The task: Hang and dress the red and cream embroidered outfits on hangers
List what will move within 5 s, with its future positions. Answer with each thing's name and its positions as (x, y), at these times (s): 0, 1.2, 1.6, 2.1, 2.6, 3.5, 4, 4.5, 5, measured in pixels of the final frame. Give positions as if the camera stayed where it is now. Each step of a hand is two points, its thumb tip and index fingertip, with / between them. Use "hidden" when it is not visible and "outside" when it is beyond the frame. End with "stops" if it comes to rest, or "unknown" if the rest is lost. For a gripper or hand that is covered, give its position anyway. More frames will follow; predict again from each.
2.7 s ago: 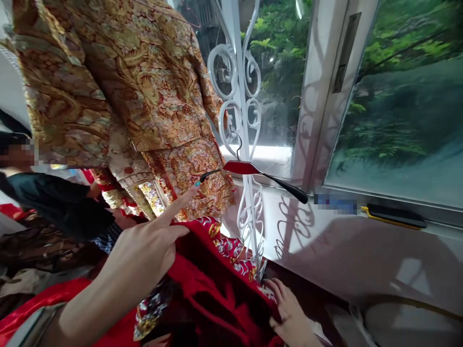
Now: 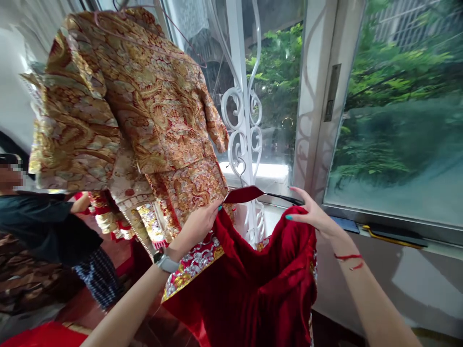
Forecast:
red embroidered skirt: (250, 287) (237, 275) (238, 264) (257, 264) (255, 271) (239, 265) (240, 272) stops
left hand: (217, 208)/(222, 201) (218, 208)/(223, 200) (218, 205)/(223, 199) (222, 203)/(226, 199) (219, 204)/(220, 194) (242, 302)/(238, 290) (247, 321)/(250, 309) (244, 324)/(249, 317) (236, 327)/(242, 327)
right hand: (288, 211)/(287, 193) (274, 238)/(261, 213) (284, 226)/(282, 225) (304, 174)/(303, 175) (291, 192)/(287, 192) (245, 296)/(244, 291) (251, 310)/(249, 312) (248, 317)/(257, 322) (249, 295)/(257, 302)

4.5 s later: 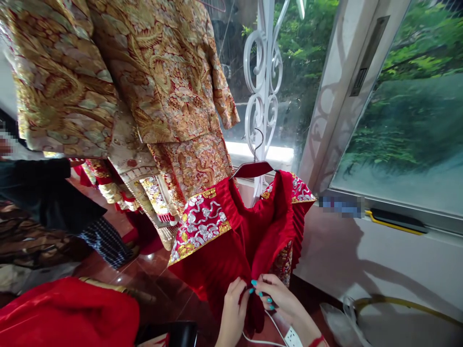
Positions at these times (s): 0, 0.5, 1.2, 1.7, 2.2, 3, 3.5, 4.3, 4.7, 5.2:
red embroidered skirt: (241, 249) (242, 246) (249, 248) (249, 243) (241, 242) (242, 252) (238, 252) (241, 255) (244, 253) (249, 252)
left hand: (245, 289)/(250, 284) (239, 292)/(243, 292) (236, 225)/(246, 216) (236, 219)/(244, 214) (203, 281)/(209, 272) (241, 268)/(245, 274) (237, 275)/(235, 269) (217, 225)/(221, 231) (223, 227)/(230, 231) (237, 238)/(239, 233)
right hand: (251, 284)/(258, 289) (255, 266)/(261, 273) (248, 259)/(253, 272) (243, 257)/(248, 271) (246, 255)/(251, 269) (252, 227)/(254, 240) (242, 226)/(241, 242) (239, 225)/(235, 225) (232, 207)/(237, 217) (240, 221)/(243, 230)

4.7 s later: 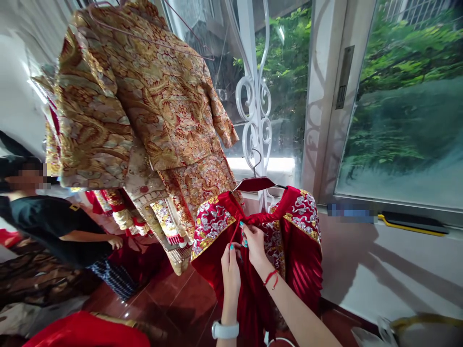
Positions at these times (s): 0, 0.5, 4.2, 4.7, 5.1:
red embroidered skirt: (257, 270) (262, 268) (273, 244) (276, 262) (271, 267)
left hand: (233, 244)/(240, 247) (249, 255)/(250, 248) unknown
right hand: (240, 223)/(246, 233) (249, 236)/(253, 246) (314, 163)/(303, 170) (306, 181)/(296, 184) (304, 189)/(296, 191)

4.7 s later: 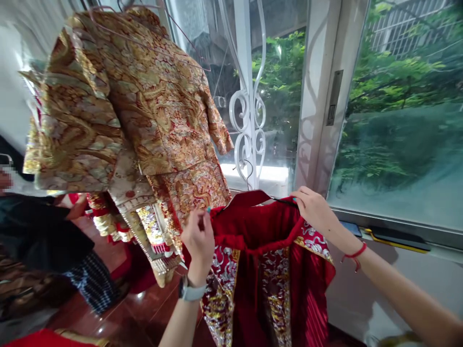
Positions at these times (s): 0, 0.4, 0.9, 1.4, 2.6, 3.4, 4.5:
red embroidered skirt: (262, 280) (257, 284) (254, 282) (249, 281) (251, 275) (248, 274) (244, 270)
left hand: (206, 209)/(207, 214) (193, 211)/(197, 210) (188, 216)/(191, 211) (183, 257)/(182, 246) (207, 217)/(213, 212) (201, 223)/(205, 210) (257, 252)/(254, 245)
right hand: (297, 195)/(286, 197) (294, 203)/(287, 204) (287, 213)/(276, 205) (291, 213)/(288, 199) (284, 198)/(276, 190) (296, 226)/(293, 199) (254, 234)/(256, 239)

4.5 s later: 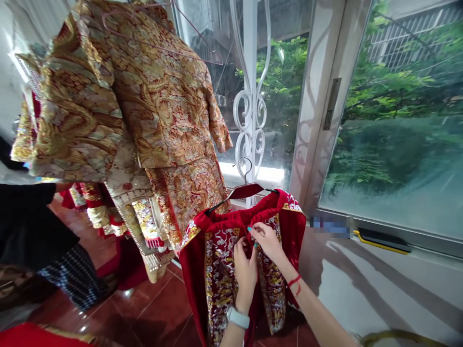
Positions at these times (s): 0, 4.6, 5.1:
red embroidered skirt: (239, 265) (244, 274) (246, 275)
left hand: (252, 248)/(249, 242) (213, 210)/(216, 208) (198, 224)/(205, 228)
right hand: (250, 231)/(252, 236) (217, 210)/(227, 223) (219, 210)/(233, 218)

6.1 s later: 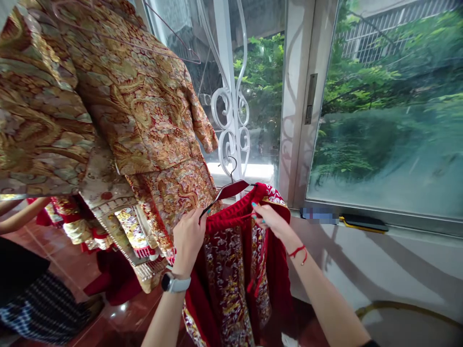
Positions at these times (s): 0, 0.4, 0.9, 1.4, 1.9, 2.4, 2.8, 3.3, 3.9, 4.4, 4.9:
red embroidered skirt: (235, 270) (236, 266) (240, 259) (241, 264) (241, 270) (235, 277) (235, 283) (230, 279) (230, 268) (230, 268) (230, 274)
left hand: (204, 214)/(205, 213) (201, 214)/(202, 213) (204, 211)/(205, 208) (222, 233)/(218, 224) (252, 274)/(257, 284) (241, 336)/outside (192, 267)/(194, 257) (206, 227)/(203, 227) (202, 205)/(203, 199) (204, 229)/(203, 217) (182, 220)/(188, 221)
right hand: (249, 202)/(256, 215) (253, 214)/(257, 223) (288, 192)/(277, 184) (263, 215)/(262, 216) (231, 236)/(234, 245) (211, 228)/(219, 233) (213, 234)/(226, 242) (240, 214)/(245, 225) (260, 177)/(256, 182) unknown

